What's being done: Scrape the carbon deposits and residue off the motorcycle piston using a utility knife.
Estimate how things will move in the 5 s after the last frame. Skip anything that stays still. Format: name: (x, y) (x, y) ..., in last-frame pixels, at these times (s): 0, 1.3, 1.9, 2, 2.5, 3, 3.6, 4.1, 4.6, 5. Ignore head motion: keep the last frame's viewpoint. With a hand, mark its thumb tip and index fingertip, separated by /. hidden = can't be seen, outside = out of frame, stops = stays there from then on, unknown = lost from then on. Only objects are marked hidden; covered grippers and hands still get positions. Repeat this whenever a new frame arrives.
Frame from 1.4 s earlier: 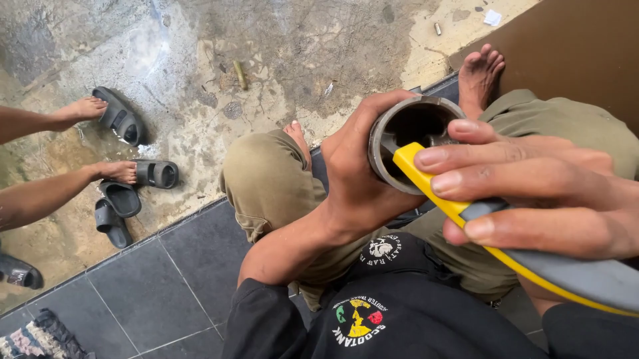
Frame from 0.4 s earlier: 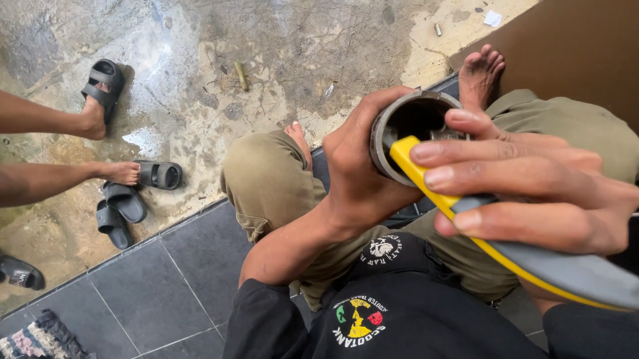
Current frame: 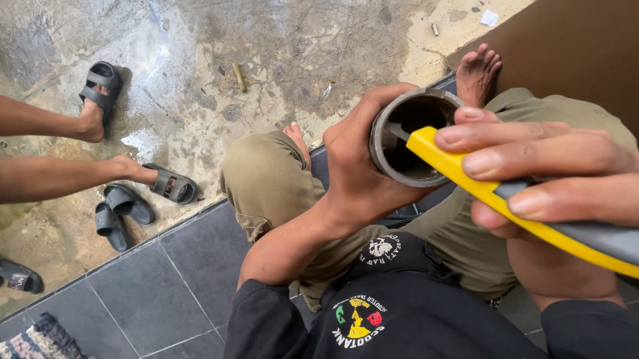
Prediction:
gray metal motorcycle piston: (416, 138) (399, 129) (417, 169) (420, 172) (420, 178) (417, 167) (428, 176) (431, 187) (437, 193) (435, 192)
yellow and gray utility knife: (524, 202) (603, 108) (574, 161) (573, 167) (556, 183) (537, 173) (565, 164) (581, 181) (581, 184) (578, 176)
left hand: (452, 156)/(415, 97) (450, 204)/(425, 97) (440, 216)/(417, 121) (442, 220)/(419, 126) (448, 214)/(401, 124) (447, 204)/(393, 121) (452, 208)/(410, 125) (453, 207)/(413, 131) (455, 206)/(414, 139) (454, 206)/(415, 137)
right hand: (473, 208)/(490, 176) outside/(632, 92) outside/(599, 151) outside/(598, 160) outside/(603, 189) (616, 196)/(565, 186) (622, 144)/(573, 162) (596, 201)/(598, 184) (610, 212)/(591, 188) (634, 198)/(589, 180)

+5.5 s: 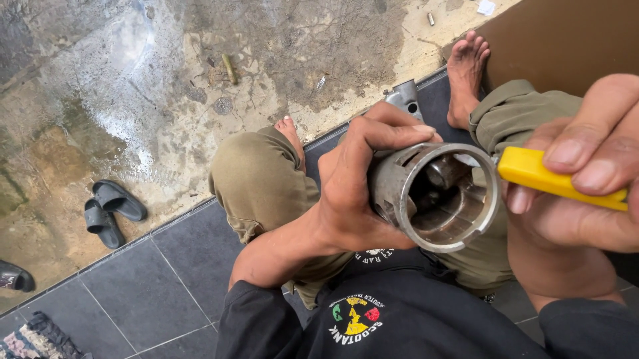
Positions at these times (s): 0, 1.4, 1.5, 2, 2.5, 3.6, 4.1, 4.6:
gray metal motorcycle piston: (435, 194) (441, 194) (440, 192) (425, 159) (452, 165) (435, 190) (431, 181) (437, 195)
yellow and gray utility knife: (577, 182) (588, 178) (583, 178) (594, 191) (614, 146) (580, 165) (574, 150) (575, 164)
left hand: (451, 207)/(414, 138) (459, 212)/(421, 137) (458, 217)/(419, 139) (448, 219)/(435, 113) (424, 225)/(463, 124) (397, 137)/(434, 158) (396, 134)/(423, 152) (399, 151)/(425, 159)
right hand: outside/(587, 185) (624, 220)/(598, 179) (633, 225)/(592, 183) outside/(610, 199) outside (597, 210)/(598, 171) (637, 159)/(622, 138) (630, 149)/(623, 155)

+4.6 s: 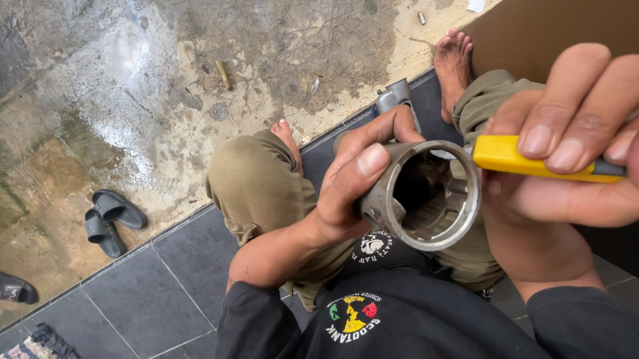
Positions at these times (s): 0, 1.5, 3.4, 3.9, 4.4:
gray metal motorcycle piston: (421, 194) (397, 173) (384, 187) (374, 129) (376, 111)
yellow and gray utility knife: (559, 160) (561, 211) (556, 247) (576, 137) (564, 184)
left hand: (381, 152)/(411, 160) (346, 144)/(389, 131) (329, 183)/(366, 132) (292, 134)/(354, 95) (306, 141)/(336, 78)
right hand: (612, 143)/(605, 149) outside/(594, 221) (634, 322)/(594, 293) outside/(585, 209) outside/(573, 212)

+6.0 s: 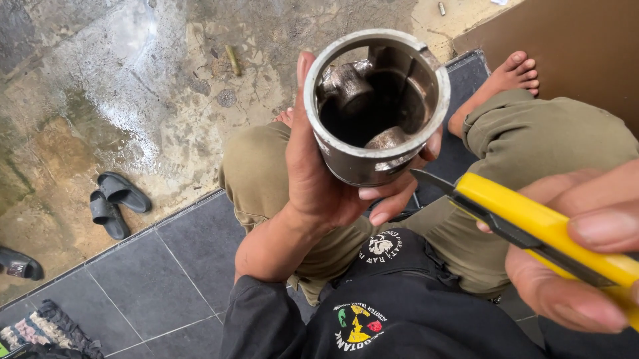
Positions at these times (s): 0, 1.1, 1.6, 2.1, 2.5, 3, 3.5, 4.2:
gray metal motorcycle piston: (376, 108) (385, 104) (383, 117) (368, 162) (367, 170) (374, 187) (370, 174) (367, 184)
yellow and gray utility knife: (554, 242) (525, 250) (587, 186) (612, 159) (566, 229) (553, 250) (525, 246) (545, 235)
left hand: (297, 66)/(437, 112) (303, 64)/(437, 105) (311, 83)/(395, 73) (278, 137)/(351, 102) (262, 157)/(348, 109) (271, 173)/(347, 123) (267, 179)/(338, 120) (262, 173)/(337, 119)
right hand: (570, 285)/(571, 299) (491, 291)/(507, 205) (637, 243)/(598, 224) outside/(620, 211) (570, 269)/(593, 230) (524, 269)/(568, 270) (508, 260)/(545, 251) (513, 263)/(556, 248)

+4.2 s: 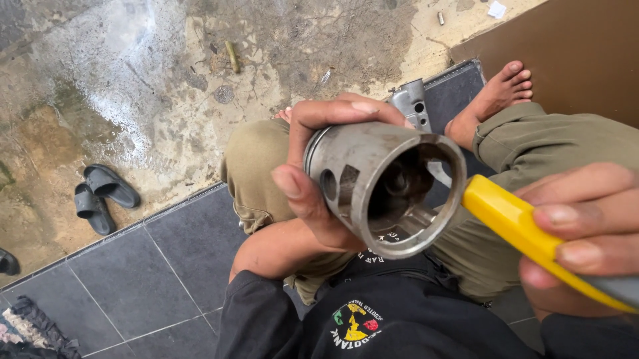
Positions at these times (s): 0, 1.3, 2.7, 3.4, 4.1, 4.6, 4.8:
gray metal motorcycle piston: (385, 185) (390, 155) (408, 191) (433, 133) (442, 139) (425, 158) (429, 165)
yellow and gray utility knife: (547, 241) (553, 225) (617, 151) (610, 188) (614, 190) (567, 234) (567, 234)
left hand: (280, 171)/(357, 120) (295, 124)/(372, 98) (333, 142)/(403, 126) (379, 74)/(440, 95) (403, 85)/(447, 137) (387, 98)/(437, 131) (383, 104)/(433, 127)
right hand: (515, 268)/(558, 254) (499, 228)/(549, 232) outside outside/(582, 209) outside/(612, 167) (538, 198)/(536, 198) (524, 209)/(541, 181)

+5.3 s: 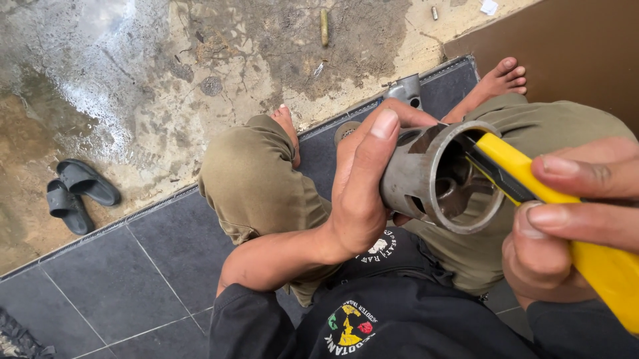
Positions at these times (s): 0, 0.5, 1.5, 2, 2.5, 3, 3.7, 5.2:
gray metal motorcycle piston: (440, 177) (441, 157) (440, 176) (440, 172) (434, 165) (434, 164) (435, 161) (437, 167)
yellow and gray utility knife: (569, 219) (533, 259) (499, 270) (498, 264) (492, 256) stops
left hand: (389, 117)/(437, 142) (382, 112)/(434, 114) (367, 126)/(429, 121) (369, 126)/(426, 121) (364, 121)/(424, 115) (366, 122)/(423, 115) (362, 118)/(425, 114) (356, 116)/(426, 116)
right hand: (553, 211)/(552, 208) (512, 252)/(502, 240) (492, 322)/(497, 244) (486, 281)/(489, 242) (465, 257)/(482, 234) (471, 259)/(481, 234) (474, 258)/(485, 226) (476, 257)/(494, 227)

